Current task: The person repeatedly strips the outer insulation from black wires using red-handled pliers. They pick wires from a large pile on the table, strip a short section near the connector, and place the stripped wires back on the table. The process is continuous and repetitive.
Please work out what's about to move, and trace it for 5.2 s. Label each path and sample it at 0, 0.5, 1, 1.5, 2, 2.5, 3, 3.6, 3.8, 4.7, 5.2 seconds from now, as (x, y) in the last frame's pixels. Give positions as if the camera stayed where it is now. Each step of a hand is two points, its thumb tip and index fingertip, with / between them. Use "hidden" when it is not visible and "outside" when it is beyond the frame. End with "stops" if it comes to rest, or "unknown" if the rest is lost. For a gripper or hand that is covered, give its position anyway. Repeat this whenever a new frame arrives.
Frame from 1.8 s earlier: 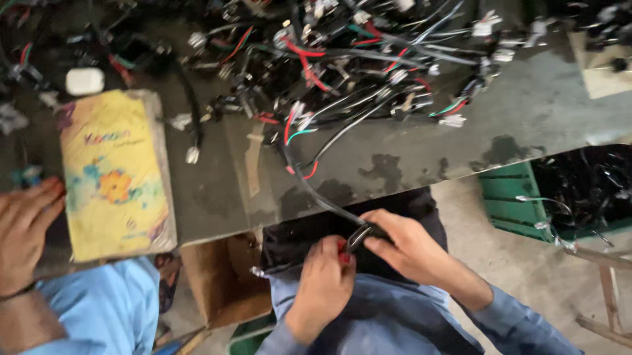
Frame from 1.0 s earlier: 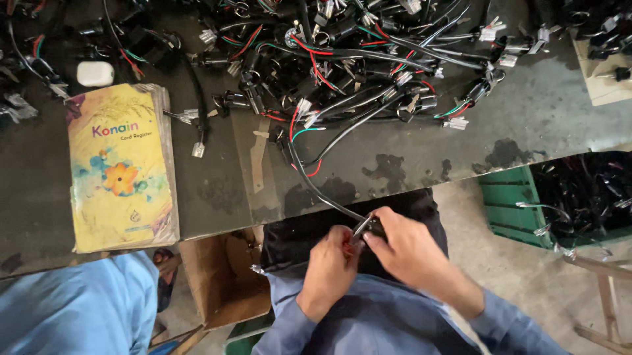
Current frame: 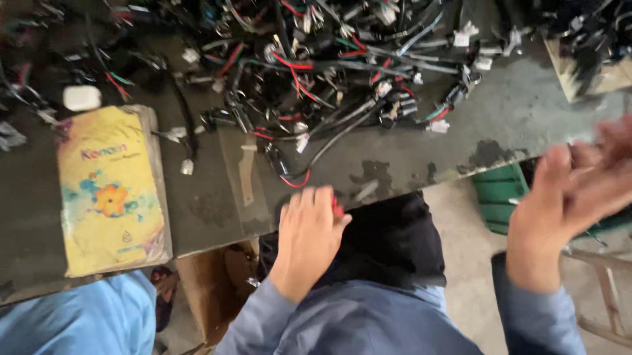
red-handled pliers: (338, 208) (338, 166) stops
black wire with key switch and connectors: (328, 146) (345, 132) (377, 253) (311, 211) (332, 263) (356, 253) (357, 248) (356, 247) (352, 243) (312, 247) (365, 245)
left hand: (346, 220)/(329, 198) (310, 197)/(321, 183) (363, 260)/(366, 255) (299, 230)/(323, 248) (321, 269)/(327, 275) (350, 257)/(353, 269) (355, 254)/(350, 256) (348, 258)/(337, 258) (341, 253)/(334, 254) (291, 265)/(316, 266) (357, 252)/(353, 252)
right hand: (544, 160)/(603, 139) (377, 238)/(378, 219) (404, 213)/(393, 217) (348, 293)/(333, 264) (345, 271)/(346, 253) (368, 240)/(364, 225) (419, 198)/(407, 202) (395, 239)/(392, 215) (403, 222)/(407, 210) (340, 281)/(333, 260) (402, 205)/(390, 209)

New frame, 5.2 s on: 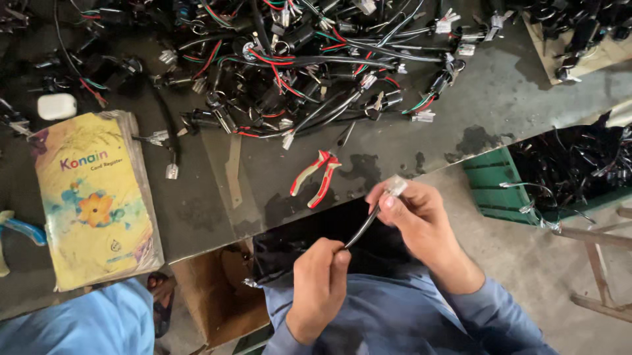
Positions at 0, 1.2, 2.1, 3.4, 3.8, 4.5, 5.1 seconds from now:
black wire with key switch and connectors: (353, 241) (343, 241) (347, 239) (265, 201) (302, 192) (272, 213) (256, 212)
left hand: (344, 249)/(341, 250) (333, 253)/(325, 254) (334, 252)/(325, 250) (305, 233)/(281, 210) (320, 240)/(306, 218) (336, 259)/(326, 232) (251, 231)/(286, 244)
right hand: (387, 199)/(375, 203) (398, 187)/(403, 177) (410, 177)/(412, 200) (336, 249)/(333, 231) (333, 251)/(329, 226) (341, 246)/(342, 229) (339, 254)/(336, 243)

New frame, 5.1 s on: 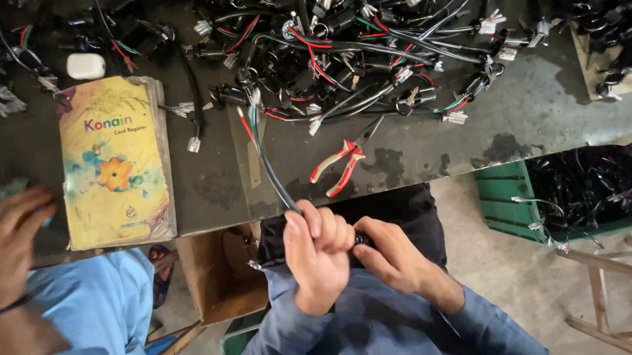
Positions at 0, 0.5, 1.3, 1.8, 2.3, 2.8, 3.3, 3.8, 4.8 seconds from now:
red-handled pliers: (349, 154) (349, 154) (349, 154) (349, 154) (349, 154) (341, 192) (336, 243) (355, 256) (340, 244)
black wire with key switch and connectors: (284, 197) (304, 183) (294, 197) (311, 187) (318, 203) (385, 151) (358, 159) (331, 207) (330, 186)
left hand: (281, 216)/(312, 233) (345, 227)/(332, 211) (353, 245)/(353, 227) (350, 250)/(354, 232) (365, 255)/(363, 245) (346, 203)/(335, 194) (344, 254)/(339, 231) (363, 257)/(367, 234) (343, 253)/(337, 236)
right hand: (359, 251)/(356, 239) (355, 250)/(350, 224) (357, 249)/(360, 229) (360, 248)/(364, 243) (373, 255)/(367, 257) (384, 218)/(382, 201) (379, 242)/(371, 214) (378, 266)/(361, 232) (363, 244)/(351, 228)

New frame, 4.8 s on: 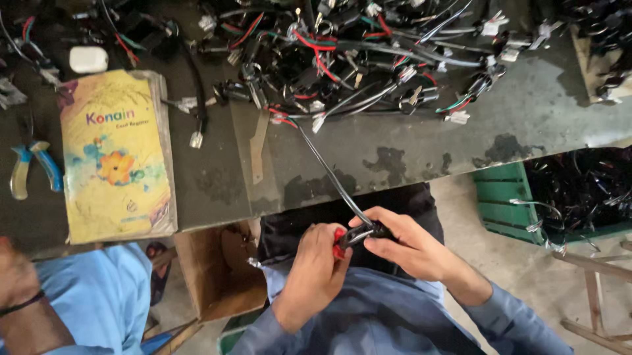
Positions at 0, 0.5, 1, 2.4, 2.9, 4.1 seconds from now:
red-handled pliers: (344, 241) (349, 242) (352, 242) (344, 217) (336, 132) (336, 132)
left hand: (346, 250)/(340, 232) (355, 249)/(343, 244) (358, 248)/(344, 243) (352, 228)/(337, 210) (379, 34)/(381, 13) (293, 228)/(318, 238)
right hand: (367, 241)/(355, 224) (372, 233)/(370, 211) (376, 231)/(374, 212) (505, 168)/(520, 156) (386, 231)/(395, 214) (357, 247)/(356, 231)

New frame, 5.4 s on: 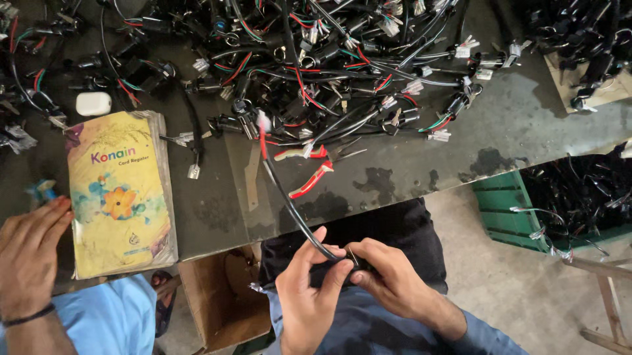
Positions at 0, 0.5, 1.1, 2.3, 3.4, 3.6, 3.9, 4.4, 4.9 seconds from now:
red-handled pliers: (317, 161) (317, 161) (317, 161) (359, 262) (348, 257) (350, 260) (351, 264) (332, 214) (331, 188)
black wire with key switch and connectors: (297, 217) (293, 227) (294, 228) (320, 224) (316, 206) (315, 207) (300, 261) (387, 195) (493, 115)
left hand: (346, 263)/(321, 232) (369, 266)/(360, 247) (353, 251)/(357, 240) (367, 274)/(360, 255) (355, 267)/(345, 256) (363, 263)/(354, 252) (355, 264)/(351, 246) (346, 230)/(326, 209) (402, 93)/(407, 61)
right hand: (352, 278)/(348, 251) (361, 263)/(363, 243) (356, 259)/(364, 247) (379, 269)/(366, 247) (366, 252)/(368, 229) (362, 257)/(366, 237) (378, 285)/(374, 260) (520, 172)/(566, 157) (360, 276)/(364, 263)

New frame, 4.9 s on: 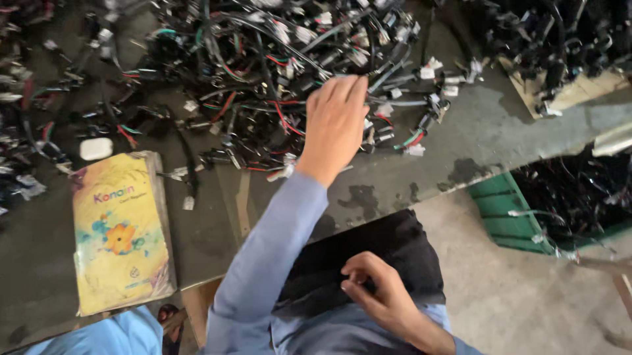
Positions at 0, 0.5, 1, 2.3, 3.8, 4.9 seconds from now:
red-handled pliers: (310, 203) (305, 177) stops
black wire with key switch and connectors: (449, 122) (548, 25) stops
black wire with key switch and connectors: hidden (381, 232) (362, 254) (288, 230) (304, 215) (343, 185)
left hand: (361, 111)/(359, 84) (365, 249)/(372, 244) (352, 268)/(352, 269) (332, 262)/(318, 246) (332, 270)/(321, 251) (326, 201)/(300, 168)
right hand: (345, 285)/(348, 272) (411, 213)/(386, 208) (377, 219)/(363, 225) (343, 276)/(341, 248) (339, 277)/(337, 254) (366, 248)/(365, 228)

